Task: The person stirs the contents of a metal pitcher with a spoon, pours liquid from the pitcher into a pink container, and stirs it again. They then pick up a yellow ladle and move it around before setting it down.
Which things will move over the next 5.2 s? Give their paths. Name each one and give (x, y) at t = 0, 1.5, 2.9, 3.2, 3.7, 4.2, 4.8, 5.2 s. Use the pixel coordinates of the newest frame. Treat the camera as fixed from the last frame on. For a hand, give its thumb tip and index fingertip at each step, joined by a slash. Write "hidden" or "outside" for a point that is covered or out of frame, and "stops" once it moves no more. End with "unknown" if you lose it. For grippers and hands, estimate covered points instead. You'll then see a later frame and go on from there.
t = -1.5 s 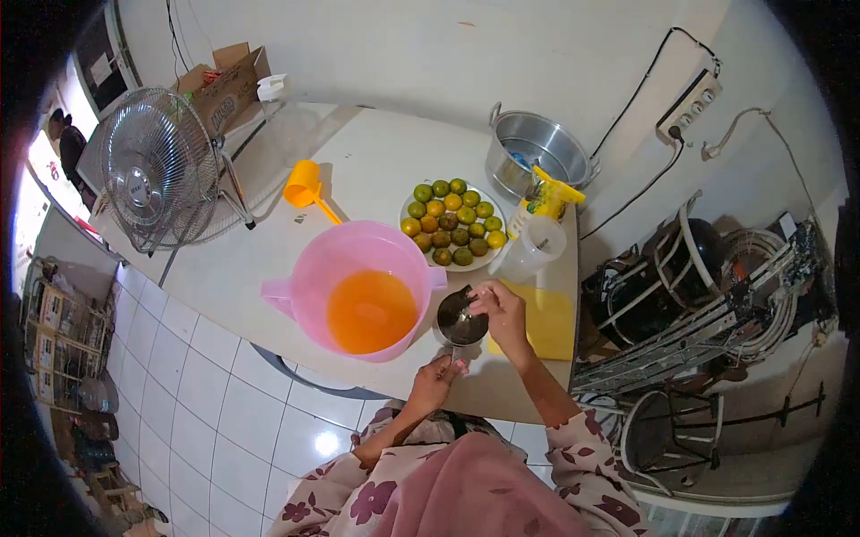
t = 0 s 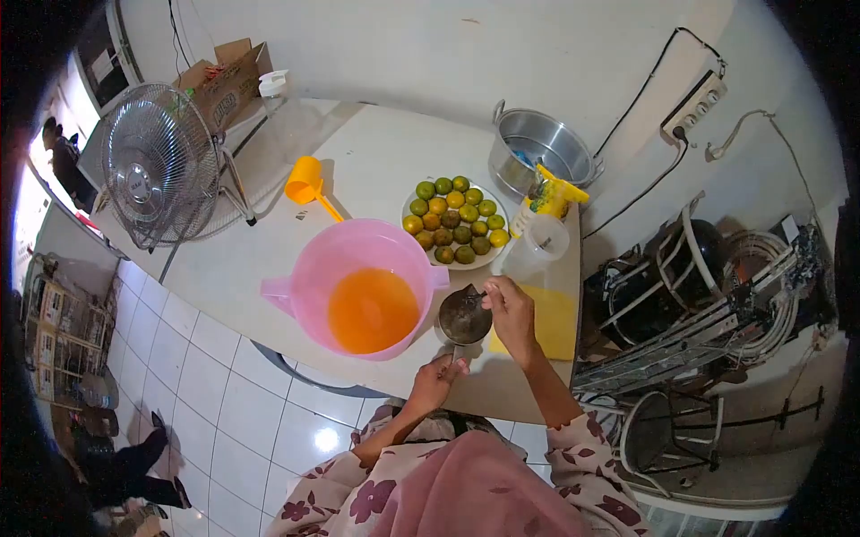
metal pitcher: (464, 320) (463, 319) (468, 321) (468, 321) (467, 322) (466, 323) (484, 316) (498, 385)
long metal spoon: (477, 295) (475, 306) (494, 328) (494, 328) (494, 328) (494, 328) (494, 328) (578, 357)
left hand: (460, 361)/(461, 368) (460, 362)/(460, 366) (456, 386)/(465, 368) (461, 389)/(471, 368) (420, 394)/(440, 379) (466, 386)/(489, 372) (506, 360)/(523, 332) (570, 347)/(592, 303)
right hand: (490, 284)/(486, 286) (488, 291)/(485, 292) (461, 337)/(503, 298) (464, 332)/(503, 295) (480, 370)/(508, 356) (469, 365)/(466, 364) (507, 377)/(504, 389) (535, 396)/(534, 405)

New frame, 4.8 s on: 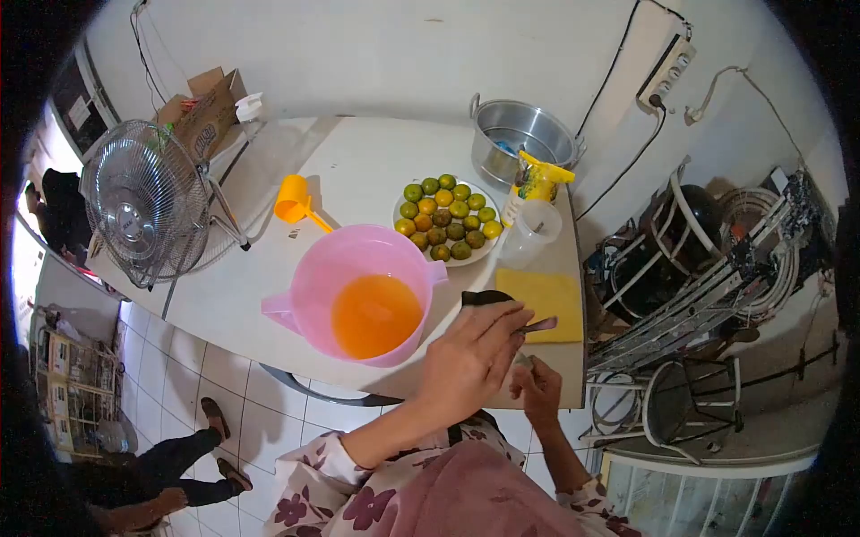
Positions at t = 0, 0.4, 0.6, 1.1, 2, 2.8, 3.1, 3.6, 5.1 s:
metal pitcher: (486, 306) (510, 372) (507, 373) (515, 344) (490, 325) (457, 351) (457, 345) (438, 322) (383, 269)
long metal spoon: (533, 326) (581, 324) (584, 320) (552, 338) (387, 274) (309, 292) (242, 238) (261, 217) (271, 214)
left hand: (514, 345)/(526, 314) (575, 321)/(591, 274) (578, 330)/(583, 308) (547, 345)/(548, 332) (352, 285)/(338, 269) (290, 293)/(270, 276) (190, 252)/(192, 242) (214, 246)/(209, 254) (229, 240)/(223, 249)
right hand: (518, 364)/(517, 377) (549, 378)/(549, 388) (554, 383)/(557, 391) (561, 364)/(567, 374) (540, 368)/(544, 385) (498, 408)/(493, 419) (509, 406)/(501, 421) (507, 378)/(516, 403) (469, 326)/(517, 347)

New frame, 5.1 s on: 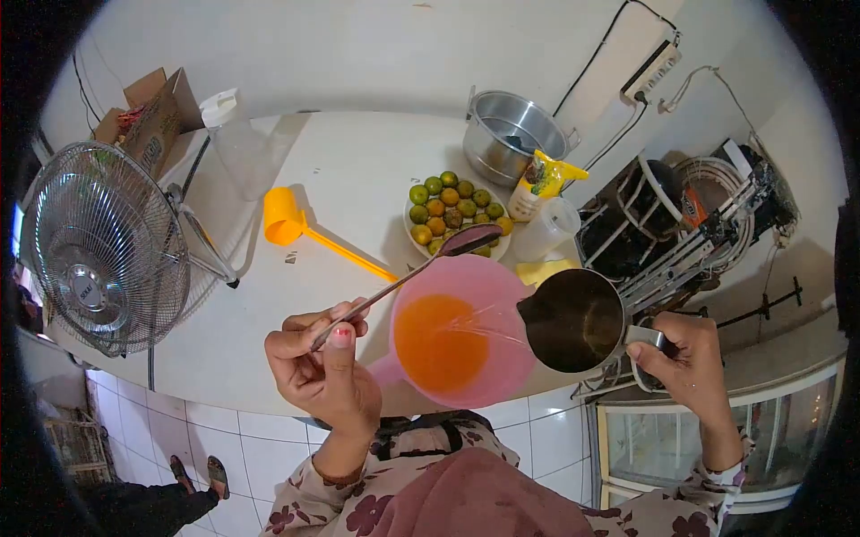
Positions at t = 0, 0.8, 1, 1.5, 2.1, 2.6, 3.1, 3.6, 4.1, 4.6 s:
metal pitcher: (574, 321) (570, 316) (568, 315) (562, 311) (539, 309) (560, 300) (573, 311) (520, 285) (504, 277) (549, 276)
long metal spoon: (407, 278) (405, 279) (404, 277) (398, 275) (392, 270) (391, 266) (378, 268) (575, 338) (566, 306) (617, 300)
left hand: (338, 325)/(316, 336) (337, 327)/(314, 334) (338, 328)/(309, 333) (332, 327)/(312, 335) (325, 328)/(303, 338) (323, 331)/(300, 343) (303, 361)/(294, 371) (576, 435)/(565, 455) (575, 343)/(578, 342) (626, 349)/(644, 331)
right hand: (632, 348)/(664, 353) (626, 346)/(651, 344) (623, 347)/(652, 347) (609, 358)/(644, 351) (578, 404)/(592, 405) (610, 367)/(641, 370) (609, 331)/(606, 351) (545, 315)/(537, 331) (526, 313)/(520, 321) (620, 329)/(626, 309)

